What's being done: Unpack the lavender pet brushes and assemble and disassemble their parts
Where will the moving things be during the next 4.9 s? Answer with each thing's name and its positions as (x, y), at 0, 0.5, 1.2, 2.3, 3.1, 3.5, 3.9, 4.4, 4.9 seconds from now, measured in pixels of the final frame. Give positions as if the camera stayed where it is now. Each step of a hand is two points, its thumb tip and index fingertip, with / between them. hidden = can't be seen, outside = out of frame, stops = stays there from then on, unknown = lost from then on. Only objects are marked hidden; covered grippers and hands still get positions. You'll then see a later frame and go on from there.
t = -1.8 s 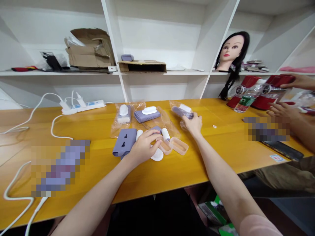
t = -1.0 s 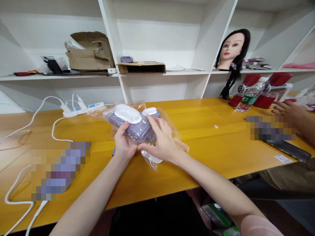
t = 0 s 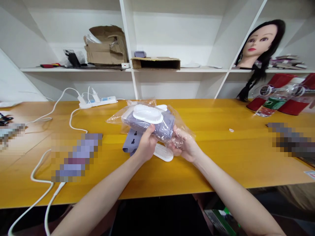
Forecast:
lavender pet brush body: (150, 123) (168, 125) (209, 116) (290, 151) (186, 126) (155, 125) (153, 127) (155, 129) (156, 125)
clear plastic bag: (152, 124) (171, 127) (207, 118) (189, 124) (190, 118) stops
white oval bristle pad: (148, 114) (166, 115) (210, 107) (299, 138) (186, 118) (154, 121) (153, 123) (156, 125) (157, 123)
translucent plastic cap: hidden hidden (191, 101) (245, 118) (169, 106) (143, 105) (144, 102) (149, 104) (149, 99)
white lint roller: hidden hidden hidden (248, 117) (170, 106) (143, 106) (144, 102) (149, 104) (149, 99)
white oval bristle pad: (162, 153) (162, 153) (166, 158) (156, 153) stops
left hand: (155, 122)/(162, 120) (148, 113)/(153, 116) (164, 163)/(171, 158) (172, 103)/(168, 100) (163, 105)/(176, 109) (136, 108)/(145, 106) (136, 108)/(146, 107) (143, 118)/(151, 119) (141, 114)/(153, 112)
right hand: (172, 125)/(172, 135) (184, 128)/(189, 139) (220, 125)/(223, 131) outside (201, 139)/(202, 148) (165, 142)/(165, 139) (160, 146)/(168, 144) (157, 150)/(161, 149) (158, 149)/(160, 143)

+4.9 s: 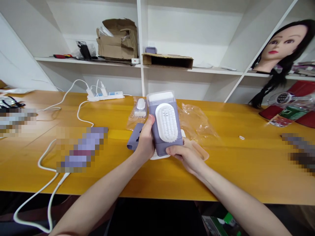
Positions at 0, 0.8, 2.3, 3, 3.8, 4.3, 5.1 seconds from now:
lavender pet brush body: (165, 125) (162, 116) (183, 127) (182, 124) (184, 126) (175, 128) (147, 113)
white oval bristle pad: (166, 123) (151, 114) (179, 115) (179, 113) (183, 113) (178, 127) (140, 110)
translucent plastic cap: (160, 97) (163, 94) (209, 117) (207, 120) (212, 120) (199, 127) (199, 125)
white lint roller: (160, 97) (163, 96) (208, 117) (206, 119) (210, 120) (198, 127) (160, 101)
left hand: (151, 112)/(163, 111) (161, 126)/(167, 127) (165, 138)/(172, 121) (161, 135)/(165, 113) (156, 121)/(158, 114) (159, 122)/(160, 120) (130, 111)/(137, 110)
right hand: (165, 151)/(167, 145) (171, 138)/(177, 127) (209, 117)/(202, 117) (204, 117)/(195, 119) (207, 119)/(201, 120) (201, 117)/(194, 115) (195, 122)/(196, 117)

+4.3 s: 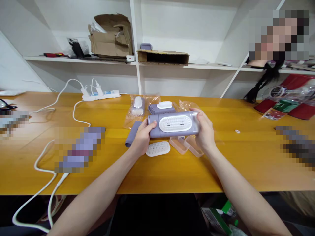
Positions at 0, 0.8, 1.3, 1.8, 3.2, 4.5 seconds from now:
lavender pet brush body: (172, 125) (144, 111) (159, 125) (169, 128) (166, 160) (161, 165)
white oval bristle pad: (175, 123) (137, 108) (160, 124) (171, 128) (168, 157) (163, 159)
translucent plastic cap: (195, 122) (196, 121) (198, 129) hidden hidden (200, 128)
white lint roller: (194, 122) (158, 99) (183, 126) (194, 124) (188, 137) hidden
left hand: (156, 119)/(157, 117) (126, 110)/(134, 108) (141, 111)/(144, 114) (152, 120)/(153, 122) (172, 137)/(167, 144) (174, 132)/(169, 145)
right hand: (197, 112)/(190, 110) (192, 118)/(193, 113) (197, 123)/(200, 121) (191, 116)/(186, 118) (179, 128)/(181, 134) (172, 129)/(175, 138)

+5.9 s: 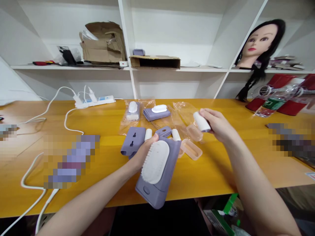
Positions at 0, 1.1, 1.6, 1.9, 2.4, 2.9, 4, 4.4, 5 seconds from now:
lavender pet brush body: (158, 172) (156, 160) (154, 154) (156, 167) (151, 173) (141, 181) (159, 131) (158, 135) (156, 137)
white oval bristle pad: (155, 162) (152, 152) (153, 150) (156, 163) (139, 172) (130, 168) (155, 123) (157, 134) (154, 131)
white lint roller: (201, 122) (204, 151) stops
left hand: (161, 133)/(160, 146) (150, 124)/(150, 141) (149, 125)/(148, 136) (159, 132)/(160, 140) (150, 137)/(167, 140) (147, 132)/(160, 152) (143, 122)/(142, 115) unknown
right hand: (197, 111)/(199, 118) (193, 129)/(191, 127) (163, 138)/(162, 123) (167, 132)/(164, 133) (166, 148)/(163, 138) (155, 148)/(152, 145) (166, 129)/(162, 117) (166, 132)/(161, 121) (163, 136)/(157, 120)

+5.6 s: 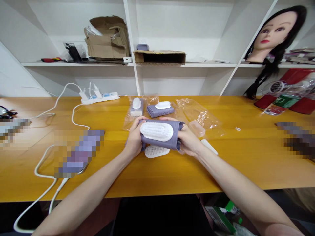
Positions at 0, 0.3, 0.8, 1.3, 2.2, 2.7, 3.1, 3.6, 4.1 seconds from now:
lavender pet brush body: (160, 134) (161, 134) (156, 132) (154, 133) (155, 125) (163, 127) (166, 131) (167, 138) (167, 139)
white oval bristle pad: (157, 130) (157, 130) (146, 122) (151, 117) (151, 113) (162, 118) (164, 125) (169, 133) (169, 133)
left hand: (146, 120)/(147, 120) (145, 121)/(146, 121) (148, 118)/(152, 116) (127, 107)/(144, 112) (146, 122)/(144, 116) (156, 126)/(153, 116) (155, 130)/(154, 119) (160, 132)/(161, 120) (161, 131)/(162, 121)
right hand: (164, 131)/(160, 117) (163, 131)/(159, 118) (159, 150)/(155, 116) (163, 136)/(161, 118) (162, 134)/(160, 116) (176, 117)/(173, 111) (180, 125)/(179, 117) (180, 126)/(177, 123) (180, 127)/(174, 126)

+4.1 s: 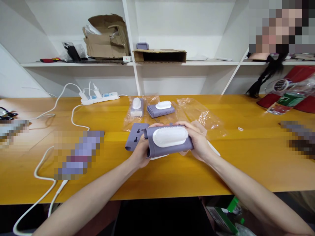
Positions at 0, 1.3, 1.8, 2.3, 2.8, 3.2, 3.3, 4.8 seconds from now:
lavender pet brush body: (168, 141) (168, 139) (154, 125) (155, 126) (160, 131) (160, 134) (160, 131) (147, 129)
white oval bristle pad: (170, 136) (178, 122) (205, 118) (235, 145) (232, 150) stops
left hand: (161, 133)/(163, 122) (157, 135)/(159, 128) (141, 118)/(145, 114) (141, 121)/(146, 115) (149, 122)/(152, 116) (149, 124)/(155, 120) (143, 122)/(152, 116) (143, 126)/(155, 110)
right hand: (181, 128)/(175, 127) (179, 131)/(178, 121) (201, 118)/(205, 122) (235, 146)/(233, 146) (229, 141)/(226, 132) (175, 150)/(167, 120) (174, 147)/(169, 120) (157, 152)/(154, 145)

